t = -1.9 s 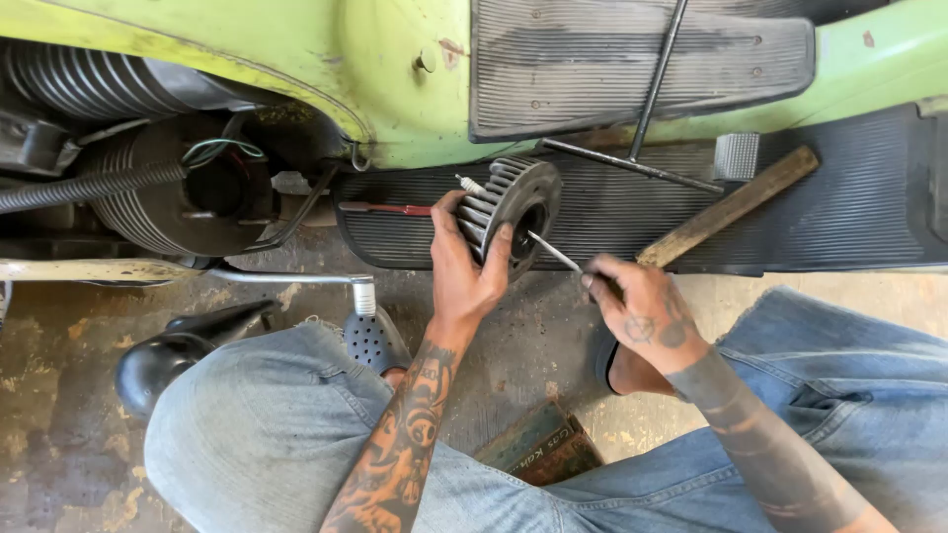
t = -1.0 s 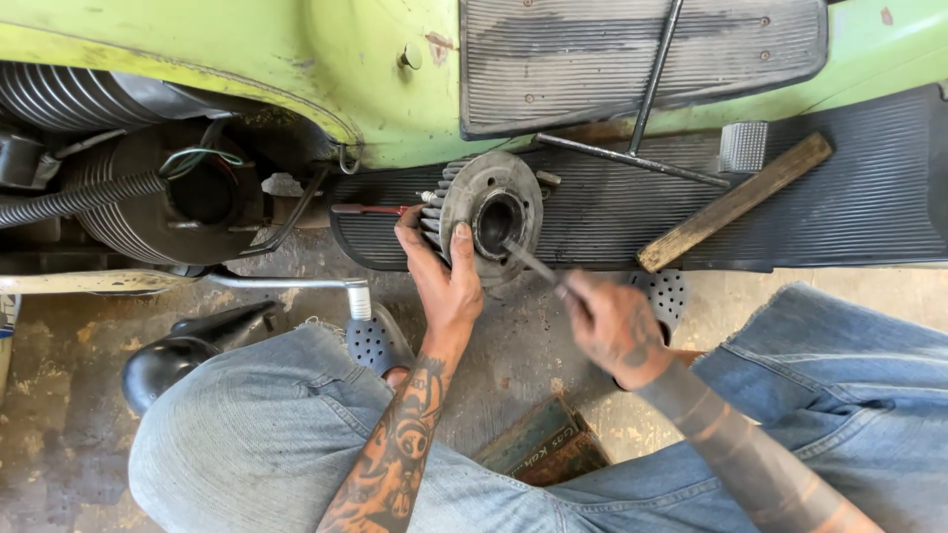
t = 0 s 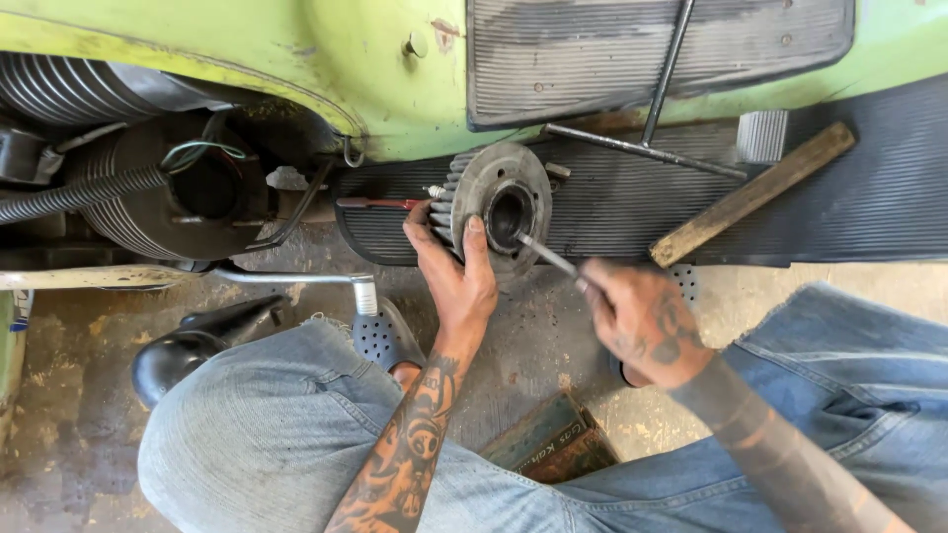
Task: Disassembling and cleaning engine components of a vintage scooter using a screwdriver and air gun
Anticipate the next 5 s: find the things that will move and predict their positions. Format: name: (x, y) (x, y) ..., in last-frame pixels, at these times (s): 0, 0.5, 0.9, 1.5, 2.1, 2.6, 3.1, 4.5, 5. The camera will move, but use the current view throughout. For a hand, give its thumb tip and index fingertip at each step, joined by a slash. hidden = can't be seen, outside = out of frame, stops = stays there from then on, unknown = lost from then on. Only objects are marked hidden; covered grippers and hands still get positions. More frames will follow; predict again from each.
finned metal cylinder head: (498, 207) (498, 208) (500, 207) (496, 207) (498, 205) (502, 199) (524, 192) stops
screwdriver with yellow and black handle: (572, 271) (571, 275) (574, 275) (585, 260) (578, 256) (587, 242) (576, 243) (564, 227) (555, 231)
left hand: (479, 221)/(439, 200) (481, 221)/(442, 199) (481, 220)/(442, 198) (477, 221)/(437, 202) (508, 226)/(438, 198) (495, 212)/(448, 164) (526, 220)/(475, 130) (535, 204)/(509, 138) (533, 207)/(511, 144)
right hand: (591, 280)/(585, 291) (591, 283)/(585, 295) (590, 287)/(589, 294) (598, 278)/(592, 259) (582, 271)/(577, 233) (593, 257)/(584, 231) (587, 260)/(572, 222) (604, 258)/(573, 225) (602, 263)/(565, 227)

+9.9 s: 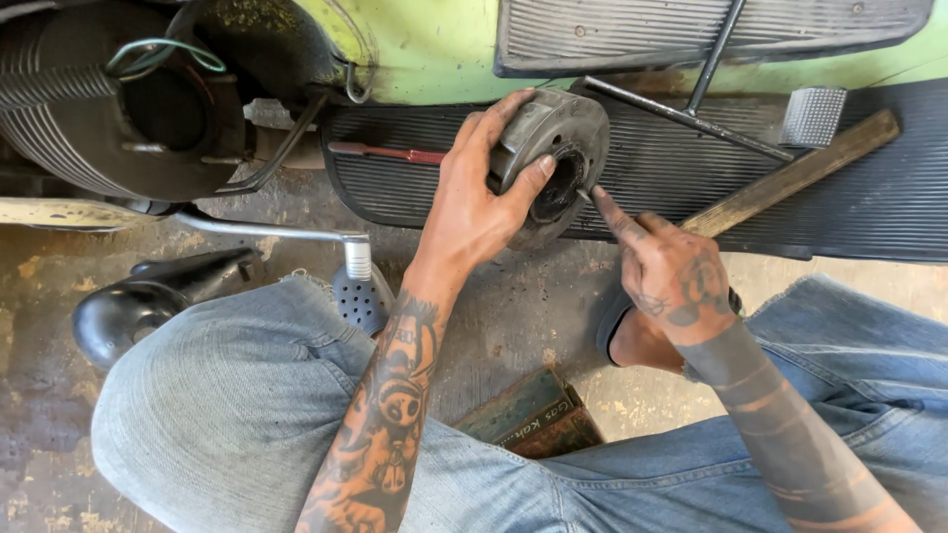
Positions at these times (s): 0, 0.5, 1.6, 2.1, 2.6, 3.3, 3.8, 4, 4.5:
finned metal cylinder head: (554, 161) (551, 159) (518, 158) (519, 166) (514, 168) (349, 214) (174, 345) (208, 374) (290, 365)
screwdriver with yellow and black handle: (588, 200) (583, 211) (591, 227) (596, 210) (636, 197) (643, 185) (648, 177) stops
red-handled wire brush: (403, 154) (403, 154) (403, 154) (403, 154) (403, 154) (403, 154) (403, 154) (403, 154) (349, 170)
left hand: (545, 168)/(531, 93) (543, 167)/(531, 93) (516, 181)/(467, 96) (508, 183)/(461, 102) (504, 172)/(458, 101) (362, 251)/(267, 175) (99, 387)/(137, 334) (101, 410)/(152, 363) (200, 418)/(231, 332)
right hand: (637, 240)/(597, 186) (633, 253)/(590, 198) (597, 229)/(577, 192) (601, 224)/(582, 186) (638, 213)/(624, 164) (636, 184)/(604, 160) (589, 212)/(556, 184) (540, 197)/(491, 149) (451, 160)/(425, 142)

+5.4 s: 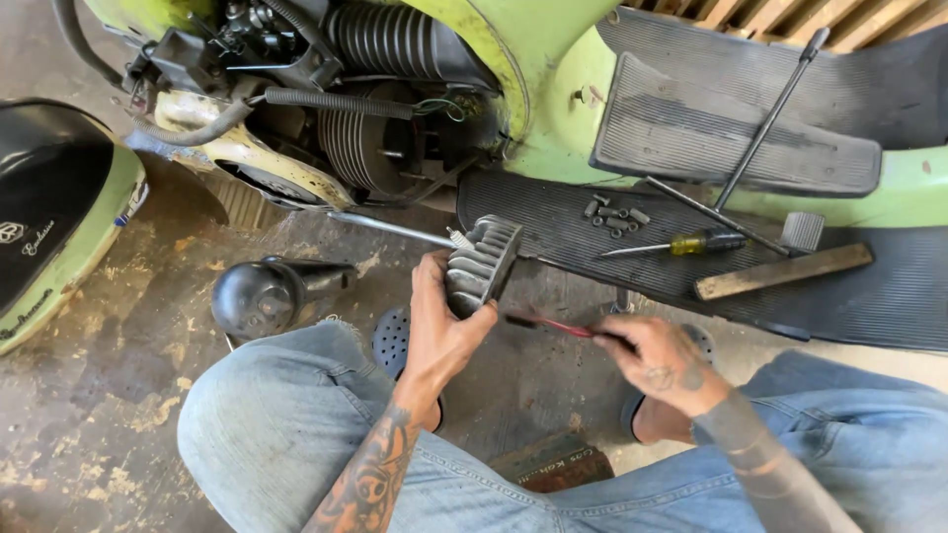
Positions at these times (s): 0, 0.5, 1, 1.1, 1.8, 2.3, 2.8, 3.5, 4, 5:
finned metal cylinder head: (483, 266) (487, 258) (478, 269) (476, 266) (498, 272) (491, 271) (501, 273) (504, 275) stops
red-handled wire brush: (570, 329) (585, 305) (619, 299) (604, 296) (557, 300) (562, 295) (578, 299) (581, 292) (575, 294) (605, 278)
left hand: (492, 310)/(466, 270) (496, 298)/(471, 253) (481, 300)/(462, 261) (474, 296)/(453, 255) (493, 301)/(474, 266) (488, 298)/(470, 265) (483, 281)/(453, 242) (510, 289)/(482, 277) (521, 298)/(490, 282) (509, 293)/(456, 253)
right hand: (604, 340)/(591, 337) (610, 322)/(605, 316) (645, 318)/(646, 318) (636, 316)/(629, 313) (586, 323)/(580, 318) (591, 313)/(586, 310) (607, 312)/(608, 311) (622, 307)/(618, 304) (615, 304)/(612, 292) (643, 287)/(637, 286)

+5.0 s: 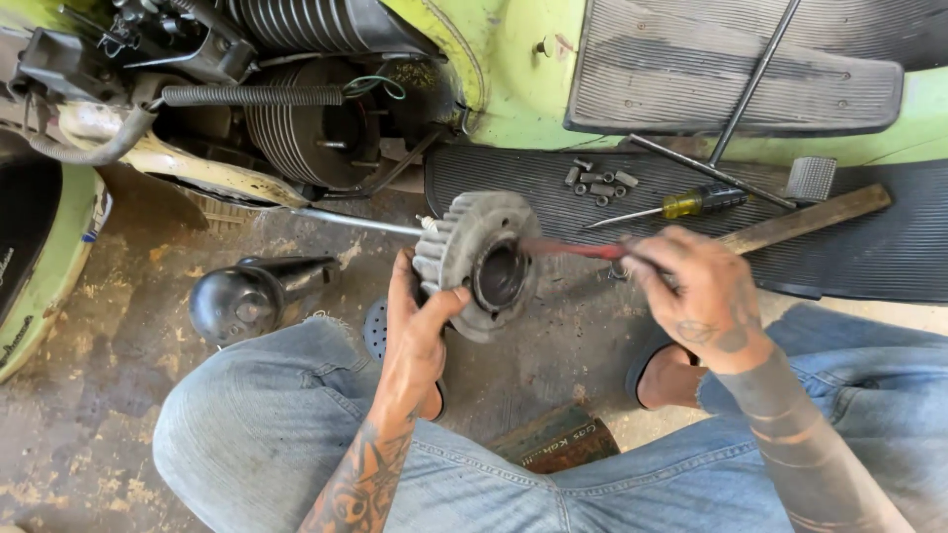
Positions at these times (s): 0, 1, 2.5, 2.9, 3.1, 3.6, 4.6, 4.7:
finned metal cylinder head: (478, 264) (462, 242) (527, 304) (478, 267) (454, 266) (502, 282) (494, 264) (510, 274)
red-handled wire brush: (590, 250) (566, 288) (603, 262) (625, 229) (618, 248) (637, 216) (612, 235) (595, 234)
left hand: (476, 284)/(419, 238) (408, 272)/(400, 236) (508, 306)/(481, 245) (425, 294)/(405, 229) (395, 297)/(370, 224) (443, 300)/(418, 237) (436, 279)/(417, 229) (450, 281)/(429, 234)
right hand: (631, 260)/(625, 259) (597, 307)/(594, 302) (633, 262)/(625, 265) (650, 251)/(648, 243) (646, 269)/(637, 265) (656, 241)/(656, 240) (635, 258)/(630, 254) (618, 255)/(613, 252)

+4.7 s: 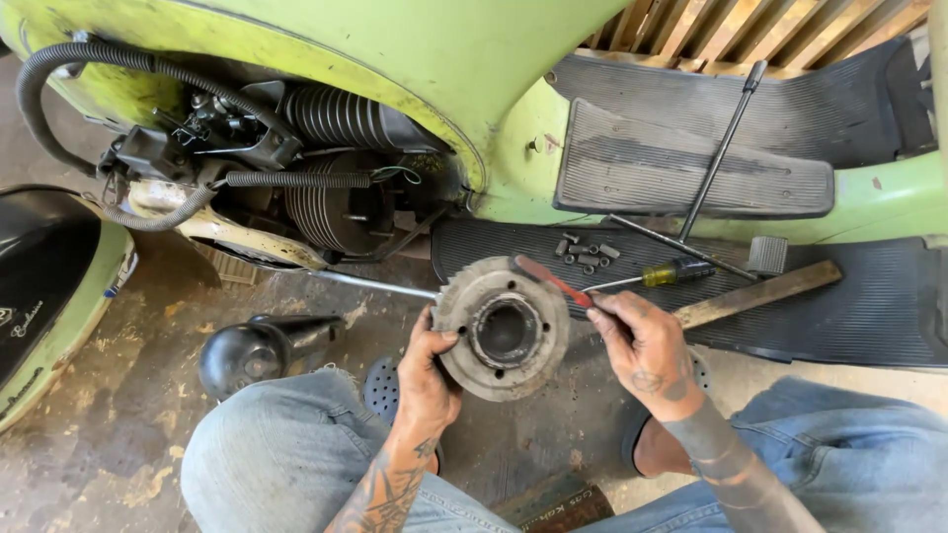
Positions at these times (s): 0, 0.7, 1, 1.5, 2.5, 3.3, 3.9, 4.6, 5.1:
finned metal cylinder head: (502, 327) (512, 341) (515, 335) (480, 313) (506, 322) (515, 333) (501, 329) (472, 310) (482, 302)
red-handled wire brush: (572, 293) (572, 304) (563, 309) (587, 311) (578, 307) (571, 315) (685, 266) (536, 366) (527, 323)
left hand: (451, 331)/(433, 292) (482, 343)/(456, 298) (490, 342)/(469, 293) (428, 324)/(411, 282) (469, 321)/(445, 285) (477, 326)/(457, 288) (427, 352)/(437, 291) (470, 357)/(445, 318) (467, 333)/(450, 305)
right hand: (591, 311)/(587, 308) (589, 324)/(587, 317) (582, 333)/(586, 328) (613, 333)/(609, 324) (605, 315)/(605, 303) (589, 326)/(600, 319) (694, 293)/(698, 276) (563, 389)/(540, 374) (584, 363)/(548, 337)

